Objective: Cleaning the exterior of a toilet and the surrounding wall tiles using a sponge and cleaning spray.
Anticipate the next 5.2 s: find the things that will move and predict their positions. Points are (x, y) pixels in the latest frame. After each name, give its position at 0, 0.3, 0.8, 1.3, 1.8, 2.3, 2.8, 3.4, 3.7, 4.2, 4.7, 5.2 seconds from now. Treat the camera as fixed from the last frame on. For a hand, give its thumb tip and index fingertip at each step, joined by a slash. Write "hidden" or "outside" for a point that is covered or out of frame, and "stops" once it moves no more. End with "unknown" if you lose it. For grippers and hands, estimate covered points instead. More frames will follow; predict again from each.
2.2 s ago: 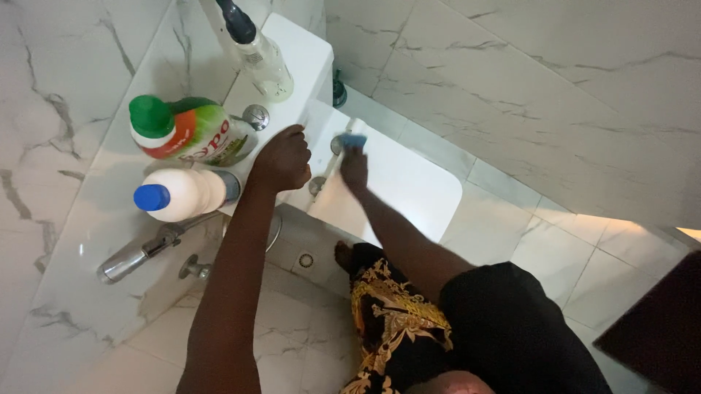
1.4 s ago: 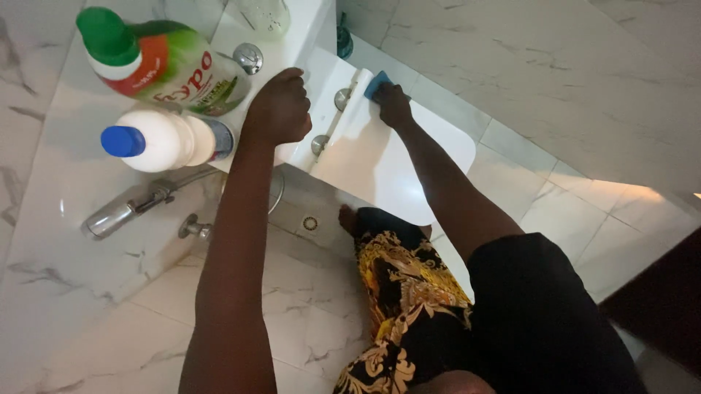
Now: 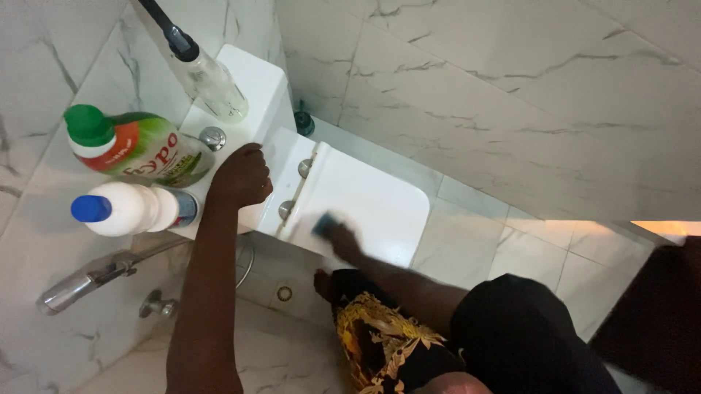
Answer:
blue and green sponge: (326, 225) (342, 252) (385, 193) (367, 267) (399, 191) (371, 265) (393, 192) (342, 258) (402, 250) (335, 171) (329, 250) (393, 211)
right hand: (334, 241)/(332, 231) (340, 266)/(337, 261) (384, 202)/(382, 196) (360, 276)/(358, 274) (400, 206)/(397, 198) (368, 280)/(364, 271) (394, 204)/(393, 197) (342, 269)/(341, 263) (400, 253)/(398, 255) (338, 181)/(338, 175) (333, 262)/(329, 256) (393, 220)/(392, 214)

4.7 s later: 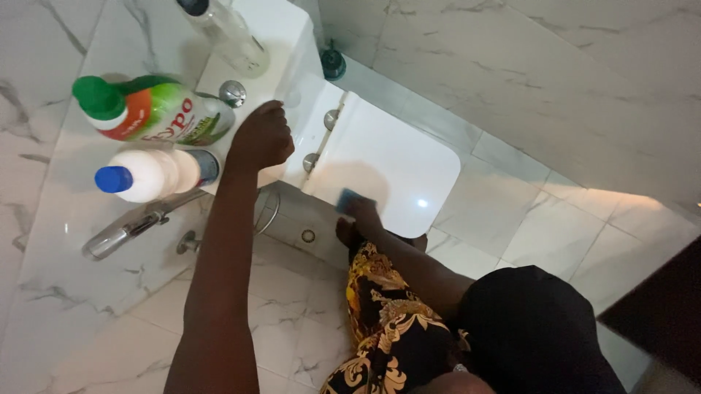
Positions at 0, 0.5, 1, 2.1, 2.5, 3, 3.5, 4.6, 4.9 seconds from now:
blue and green sponge: (348, 201) (420, 166) (364, 95) (334, 129) (317, 170) (306, 182) (333, 119) (329, 85) (316, 116)
right hand: (352, 214)/(348, 207) (419, 176)/(419, 169) (357, 108)/(363, 86) (341, 144)/(334, 135) (319, 195)/(316, 183) (322, 186)/(317, 180) (340, 127)/(337, 121) (322, 92)/(327, 89) (307, 123)/(311, 123)

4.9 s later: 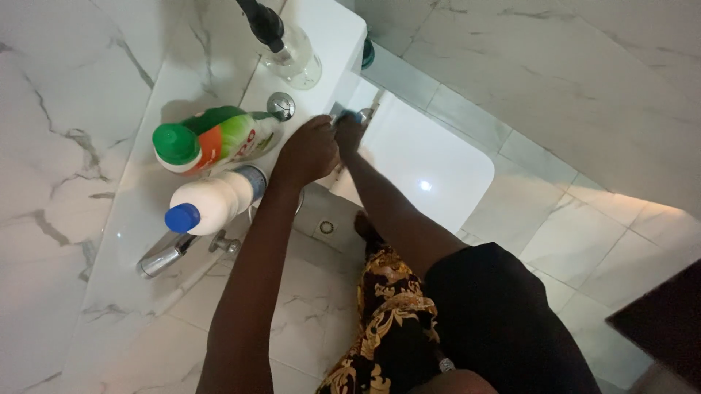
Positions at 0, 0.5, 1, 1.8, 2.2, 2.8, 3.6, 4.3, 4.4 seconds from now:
blue and green sponge: (350, 117) (374, 131) (398, 147) (454, 152) (438, 213) (376, 157) (390, 216) (432, 202) (421, 211)
right hand: (340, 124)/(344, 123) (312, 187)/(309, 182) (391, 160)/(391, 152) (447, 160)/(449, 151) (435, 219)/(434, 215) (378, 169)/(378, 161) (386, 228)/(388, 214) (427, 215)/(429, 202) (420, 223)/(422, 211)

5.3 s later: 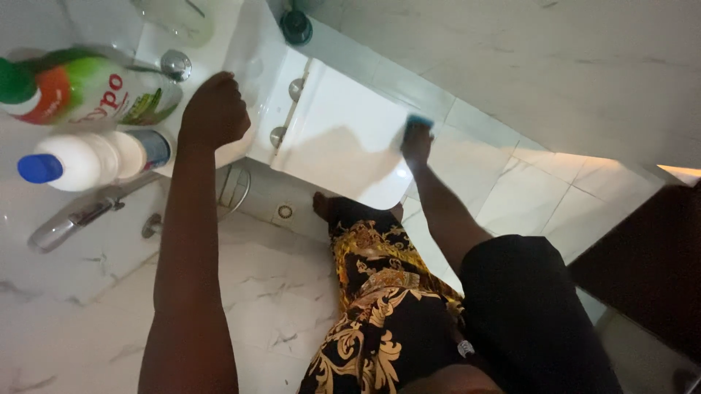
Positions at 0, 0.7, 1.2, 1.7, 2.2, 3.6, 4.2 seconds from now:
blue and green sponge: (418, 126) (321, 121) (375, 91) (418, 121) (355, 158) (456, 106) (516, 131)
left hand: (241, 111)/(231, 120) (242, 100)/(236, 103) (237, 102)/(229, 103) (222, 70)/(213, 80) (306, 144)/(299, 152) (389, 190)/(380, 175) (383, 165)/(389, 153)
right hand: (405, 135)/(414, 123) (322, 133)/(321, 120) (362, 103)/(371, 88) (405, 125)/(422, 116) (343, 141)/(346, 144) (468, 114)/(464, 114) (530, 140)/(523, 144)

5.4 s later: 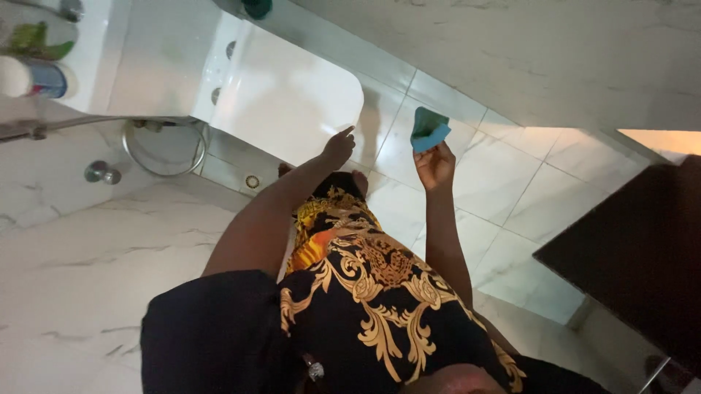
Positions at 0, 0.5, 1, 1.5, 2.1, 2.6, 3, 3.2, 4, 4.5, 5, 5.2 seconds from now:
blue and green sponge: (429, 129) (410, 122) (371, 97) (349, 99) (361, 107) (382, 119) (395, 129) (401, 134) (407, 135) stops
white toilet lid: (287, 96) (274, 97) (232, 54) (186, 79) (143, 115) stops
clear spray bottle with black nozzle: hidden outside outside outside outside outside outside outside (247, 134) (261, 156) (244, 154) (251, 157)
left hand: (345, 152)/(344, 151) (299, 136)/(307, 129) (232, 93)/(236, 82) (194, 69)/(172, 39) (187, 42)/(159, 22) outside outside outside (226, 74)/(217, 62) (228, 102)/(231, 98) (204, 100)/(207, 109) (216, 99)/(208, 109)
right hand: (441, 137)/(436, 140) (428, 132)/(414, 112) (411, 100)/(364, 78) (390, 98)/(339, 78) (400, 109)/(353, 82) (419, 125)/(379, 92) (432, 137)/(394, 103) (438, 142)/(402, 108) (446, 137)/(404, 111) stops

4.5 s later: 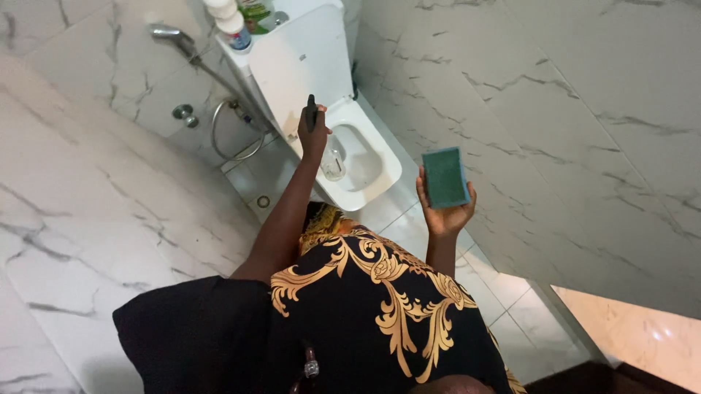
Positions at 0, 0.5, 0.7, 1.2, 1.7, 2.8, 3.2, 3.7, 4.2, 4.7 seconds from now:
blue and green sponge: (446, 178) (447, 179) (446, 176) (447, 176) (447, 179) (432, 167) (430, 170) (431, 172) (437, 171) (428, 166)
clear spray bottle with black nozzle: (326, 151) (311, 146) (318, 149) (327, 143) (324, 148) (312, 174) (324, 178) (344, 166) (358, 152) (336, 174)
left hand: (322, 108)/(323, 108) (304, 100)/(299, 109) (315, 102)/(303, 107) (345, 96)/(331, 100) (349, 104)/(335, 106) (309, 136)/(299, 144) (312, 137)/(309, 152) (345, 123)/(338, 138) (364, 109)/(354, 118) (326, 137)/(317, 146)
right hand: (472, 185)/(446, 163) (473, 187)/(448, 165) (473, 185)/(449, 163) (473, 186)/(451, 162) (473, 190)/(452, 165) (457, 170)/(433, 152) (456, 174)/(433, 155) (458, 178)/(434, 158) (463, 178)/(441, 157) (454, 170)/(430, 152)

